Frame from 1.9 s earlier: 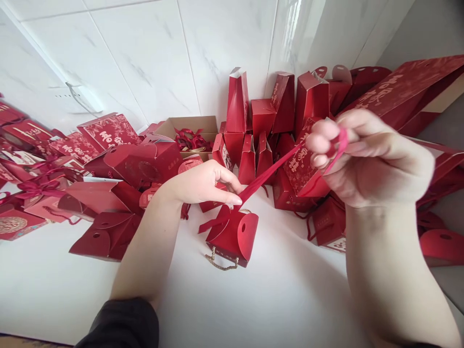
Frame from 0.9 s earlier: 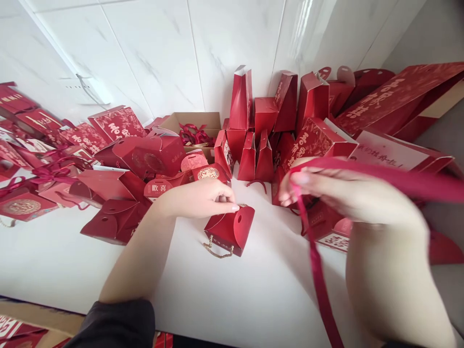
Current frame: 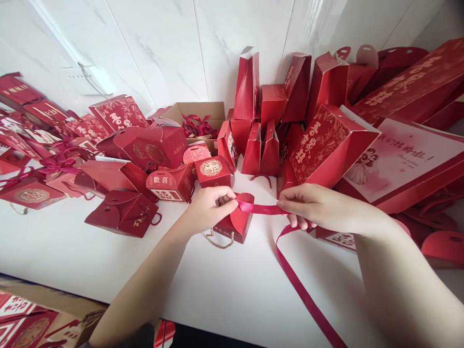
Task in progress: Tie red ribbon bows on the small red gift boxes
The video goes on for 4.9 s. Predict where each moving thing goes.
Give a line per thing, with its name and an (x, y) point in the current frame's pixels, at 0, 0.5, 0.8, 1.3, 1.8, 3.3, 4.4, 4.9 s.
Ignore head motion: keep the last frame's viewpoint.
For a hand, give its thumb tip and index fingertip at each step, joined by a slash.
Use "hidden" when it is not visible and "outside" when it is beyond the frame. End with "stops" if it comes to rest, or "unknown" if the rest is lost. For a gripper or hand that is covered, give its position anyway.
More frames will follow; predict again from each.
small red gift box with gold rope handle: (235, 220) (234, 219) (235, 220) (235, 220) (233, 220) (233, 219) (244, 236) (239, 236)
red satin ribbon: (279, 246) (276, 245) (276, 244) (275, 247) (274, 245) (269, 240) (270, 247) (266, 242)
left hand: (239, 203)/(236, 210) (237, 205)/(233, 213) (235, 203)/(231, 214) (234, 203)/(242, 203) (232, 203)/(234, 215) (229, 205)/(240, 196) (235, 206)/(238, 211) (223, 185)/(224, 193)
right hand: (279, 203)/(293, 222) (260, 212)/(274, 225) (263, 202)/(273, 218) (254, 206)/(263, 224) (249, 208)/(257, 225) (242, 206)/(250, 213) (238, 214)/(252, 211) (237, 213)/(244, 200)

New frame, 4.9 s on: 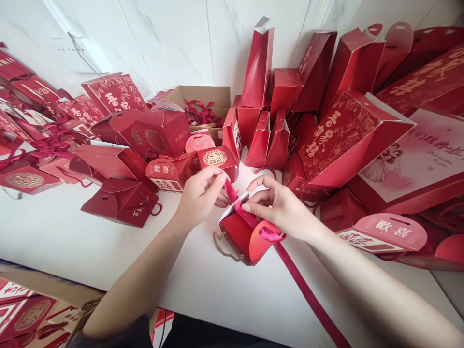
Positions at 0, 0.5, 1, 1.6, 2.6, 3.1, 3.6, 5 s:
small red gift box with gold rope handle: (249, 232) (230, 222) (230, 222) (230, 222) (230, 222) (230, 222) (230, 222) (246, 228)
red satin ribbon: (274, 238) (267, 235) (236, 207) (224, 199) (277, 180) (263, 154) (259, 142) (284, 138)
left hand: (229, 175)/(228, 184) (169, 145)/(171, 158) (145, 143)/(154, 156) (136, 36)/(149, 89) (248, 100)/(255, 67) (269, 90)/(268, 132) (269, 91)/(262, 60) (265, 217)/(258, 208)
right hand: (244, 206)/(250, 193) (277, 213)/(299, 224) (265, 224)/(262, 220) (273, 183)/(258, 188) (325, 112)/(323, 117) (266, 152)/(271, 170) (295, 112)/(280, 125) (316, 67)/(315, 103)

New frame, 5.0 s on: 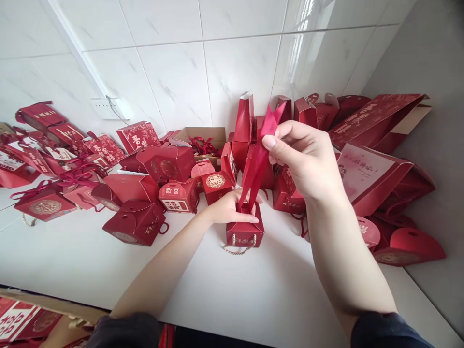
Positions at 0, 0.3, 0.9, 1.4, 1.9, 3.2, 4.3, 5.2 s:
small red gift box with gold rope handle: (245, 227) (245, 225) (245, 223) (251, 223) stops
red satin ribbon: (257, 164) (271, 170) (269, 170) (254, 167) (255, 172) (265, 167) (258, 173) (252, 204)
left hand: (259, 222)/(254, 216) (255, 220)/(250, 215) (246, 208)/(248, 213) (258, 225)/(254, 199) (260, 232)/(247, 219) (257, 223)/(255, 216) (255, 214)/(257, 212) (255, 213)/(258, 213)
right hand: (264, 139)/(269, 149) (286, 142)/(293, 152) (285, 141)/(292, 151) (258, 138)/(267, 152) (260, 145)/(269, 157) (272, 142)/(283, 155) (270, 140)/(274, 151) (256, 202)/(251, 203)

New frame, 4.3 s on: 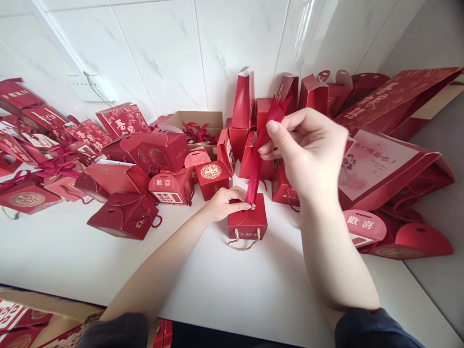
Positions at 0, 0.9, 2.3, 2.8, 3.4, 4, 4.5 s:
red satin ribbon: (257, 164) (249, 198) (248, 197) (252, 196) (252, 194) (256, 190) (246, 197)
right hand: (273, 123)/(277, 138) (253, 196)/(248, 196) (253, 191)/(246, 194) (256, 195)/(252, 199) (260, 201)/(254, 199) (258, 195)/(256, 193) (227, 185)/(231, 192)

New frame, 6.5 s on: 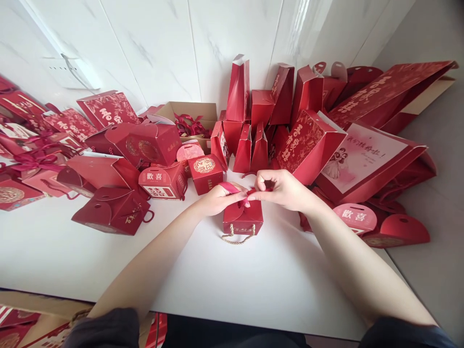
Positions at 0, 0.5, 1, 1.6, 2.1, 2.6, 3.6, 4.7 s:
left hand: (250, 194)/(249, 208) (245, 192)/(246, 200) (246, 198)/(244, 200) (244, 202)/(245, 199) (240, 194)/(243, 196) (242, 197)/(241, 199) (245, 199)/(244, 199) (246, 200)/(245, 200)
right hand: (250, 197)/(270, 192) (255, 213)/(255, 224) (253, 220)/(250, 224) (248, 193)/(240, 191) (248, 198)/(241, 196) (255, 194)/(249, 191) (254, 193)/(251, 185) (257, 197)/(248, 196)

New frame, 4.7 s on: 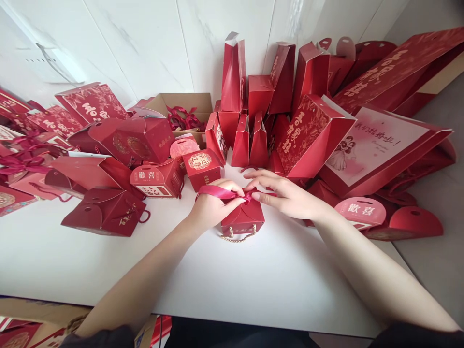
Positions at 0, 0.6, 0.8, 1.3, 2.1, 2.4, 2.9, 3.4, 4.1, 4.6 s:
red satin ribbon: (245, 197) (244, 197) (243, 196) (242, 197) (240, 200) (242, 199) (243, 199) (243, 199) (241, 201) (238, 206)
left hand: (244, 198)/(242, 198) (230, 196)/(227, 202) (233, 197)/(229, 204) (227, 197)/(221, 209) (196, 217)/(187, 244) (229, 199)/(217, 207) (234, 203)/(224, 222) (229, 204)/(218, 221) (222, 206)/(209, 221) (218, 210)/(207, 224)
right hand: (256, 195)/(246, 193) (253, 195)/(259, 197) (254, 191)/(255, 193) (251, 196)/(256, 198) (251, 196)/(252, 200) (252, 193)/(256, 201) (251, 193)/(263, 202) (253, 191)/(268, 200) (257, 193)/(269, 202) (258, 200)/(270, 210)

